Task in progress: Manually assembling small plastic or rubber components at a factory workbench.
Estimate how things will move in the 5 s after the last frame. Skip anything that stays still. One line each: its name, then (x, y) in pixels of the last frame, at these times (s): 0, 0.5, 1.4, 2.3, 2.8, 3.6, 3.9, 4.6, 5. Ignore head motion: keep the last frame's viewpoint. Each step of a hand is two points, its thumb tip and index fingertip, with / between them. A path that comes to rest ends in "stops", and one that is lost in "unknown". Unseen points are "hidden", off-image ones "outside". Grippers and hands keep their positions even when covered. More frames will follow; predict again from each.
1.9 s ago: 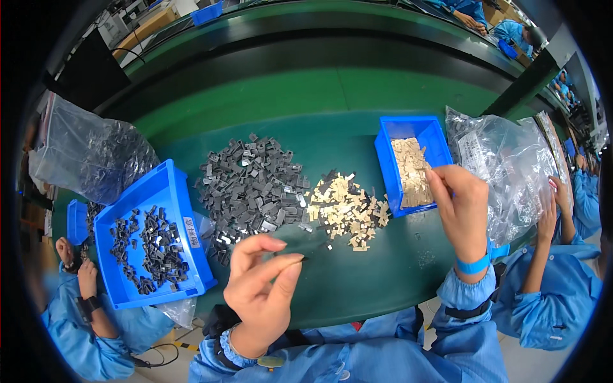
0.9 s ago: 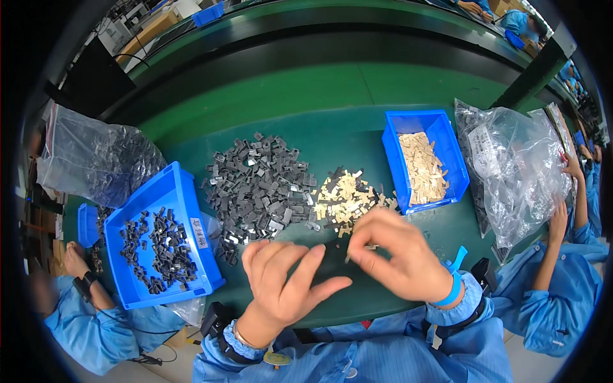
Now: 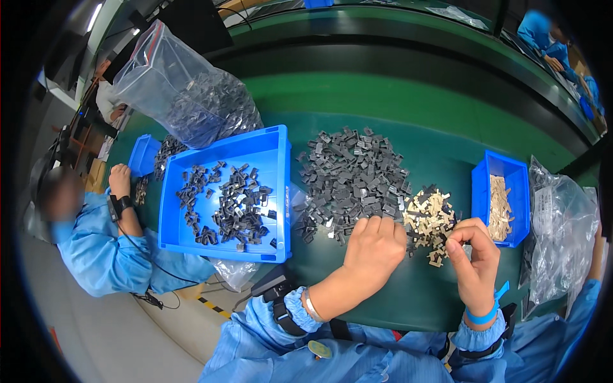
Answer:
small black adhesive film strip: (465, 243) (464, 245) (414, 240) (417, 228) (412, 256) (411, 258) (411, 260) hidden hidden
black plastic clip: hidden hidden (402, 249) (407, 257) (407, 261) (407, 265) (406, 267) (408, 282) (409, 271)
left hand: (392, 241)/(393, 235) (390, 237)/(390, 235) (395, 257)/(404, 241) (396, 268)/(404, 249) (394, 272)/(401, 254) (396, 276)/(403, 258) (395, 278)/(403, 262) (405, 287)/(418, 261) (394, 275)/(409, 263)
right hand: (448, 243)/(453, 243) (448, 244)/(452, 243) (413, 263)/(423, 237) (409, 262)/(421, 230) (420, 267)/(421, 261) (412, 269)/(417, 264) (412, 264)/(420, 255) (413, 277)/(416, 278) (420, 271)/(414, 271)

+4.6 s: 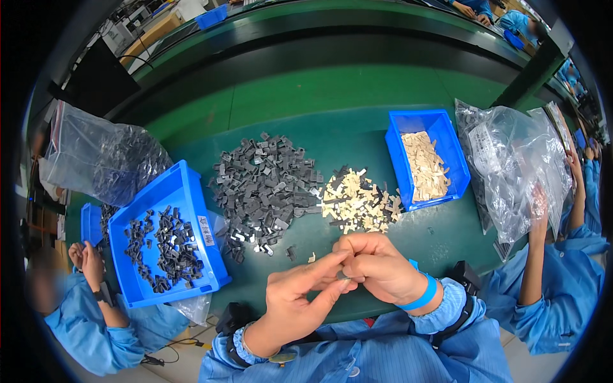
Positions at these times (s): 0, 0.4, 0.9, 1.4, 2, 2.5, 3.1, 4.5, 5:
black plastic clip: (342, 274) (336, 264) (175, 274) hidden hidden hidden hidden hidden hidden
small black adhesive film strip: hidden hidden hidden hidden (334, 245) (328, 262) (335, 267) (325, 261) (283, 255)
tan backing paper: hidden hidden hidden hidden hidden (328, 262) (335, 267) (326, 268) (444, 162)
left hand: (341, 280)/(343, 250) (321, 272)/(336, 255) (172, 283)/(168, 263) (250, 268)/(250, 252) (318, 262)/(321, 249) (327, 273)/(338, 265) (332, 272)/(338, 268) (321, 270)/(321, 257) (282, 263)/(274, 253)
right hand: (346, 267)/(348, 268) (345, 261)/(342, 262) (349, 247)/(354, 241) (355, 244)/(350, 236) (348, 248)/(348, 241) (347, 272)/(344, 261) (347, 265)/(346, 259) (332, 266)/(327, 263) (454, 169)/(454, 166)

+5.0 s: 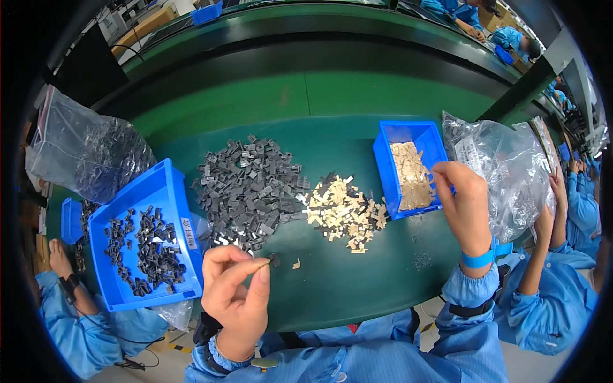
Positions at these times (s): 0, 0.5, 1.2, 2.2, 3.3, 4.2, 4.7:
small black adhesive film strip: (269, 261) (300, 287) (355, 224) (286, 245) (286, 270) stops
black plastic clip: (275, 259) (275, 259) (275, 259) (285, 293) (282, 277) stops
left hand: (269, 270)/(261, 259) (295, 303)/(304, 301) (297, 288)/(275, 267) (291, 297)/(285, 284) (284, 292)/(279, 270) stops
right hand: (440, 179)/(441, 176) (331, 278)/(329, 270) (337, 234)/(339, 233) (293, 296)/(290, 247) (297, 278)/(293, 271) (289, 281)/(295, 272) (287, 280)/(294, 271)

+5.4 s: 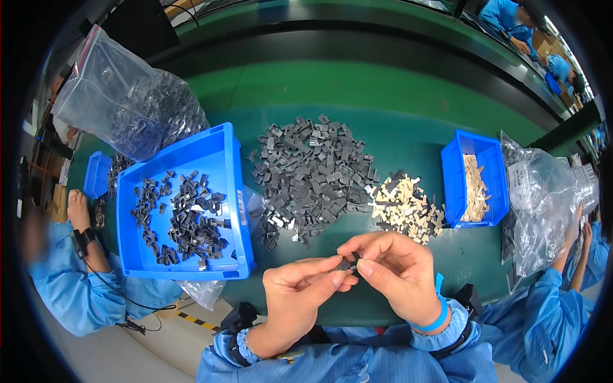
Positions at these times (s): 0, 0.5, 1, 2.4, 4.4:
black plastic clip: (348, 266) (346, 264) (348, 265) (336, 331) hidden
left hand: (337, 276)/(338, 257) (339, 278)/(341, 256) (343, 279)/(343, 256) (335, 332)/(340, 301) (354, 304)/(367, 285)
right hand: (363, 264)/(362, 261) (356, 263)/(356, 261) (353, 266)/(360, 260) (337, 323)/(344, 325) (372, 298)/(367, 283)

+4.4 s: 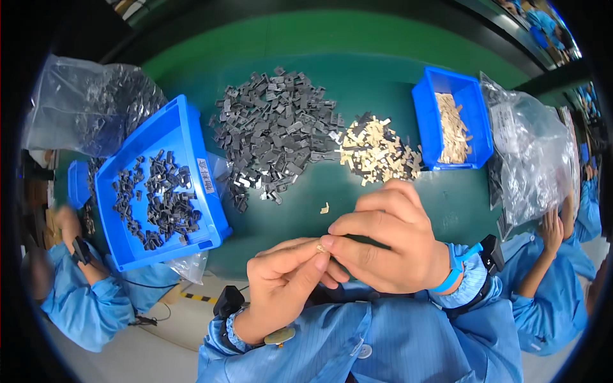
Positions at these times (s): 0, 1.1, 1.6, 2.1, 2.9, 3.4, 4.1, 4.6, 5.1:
small black adhesive film strip: (323, 248) (334, 229) (333, 227) (325, 224) (304, 217) (357, 242) (361, 212) (408, 177) (353, 185)
tan backing paper: (323, 248) hidden (334, 233) (324, 234) (464, 137) (452, 192) stops
left hand: (326, 264)/(338, 242) (328, 243)/(338, 235) (327, 235)/(333, 224) (319, 231)/(319, 217) (301, 226)/(299, 216) (347, 256)/(364, 258) (339, 225)/(334, 196) (317, 168)/(314, 152) (304, 195)/(314, 176)
right hand: (345, 255)/(335, 241) (374, 215)/(369, 211) (348, 229)/(344, 223) (335, 232)/(328, 227) (478, 144)/(478, 142) (390, 223)/(388, 216) (375, 209)/(379, 202) (391, 180)/(394, 175) (350, 219)/(362, 183)

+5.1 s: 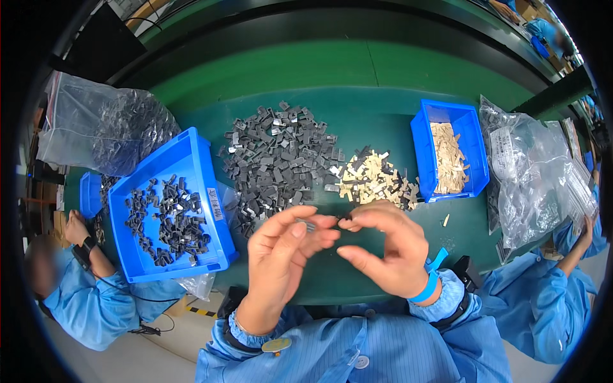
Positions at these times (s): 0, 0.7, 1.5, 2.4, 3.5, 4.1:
small black adhesive film strip: (346, 218) (336, 239) (335, 241) (335, 241) (330, 244) (323, 238)
black plastic clip: (308, 226) (336, 264) (329, 249) (331, 249) (328, 252) (323, 249)
left hand: (303, 226)/(313, 209) (322, 270)/(337, 247) (323, 264)/(323, 241) (325, 262)/(325, 242) (323, 263)/(324, 242) (314, 263)/(317, 241)
right hand: (343, 248)/(353, 217) (342, 270)/(345, 240) (342, 251)/(345, 246) (343, 251)/(347, 248) (336, 255)/(343, 247) (330, 249)/(331, 244)

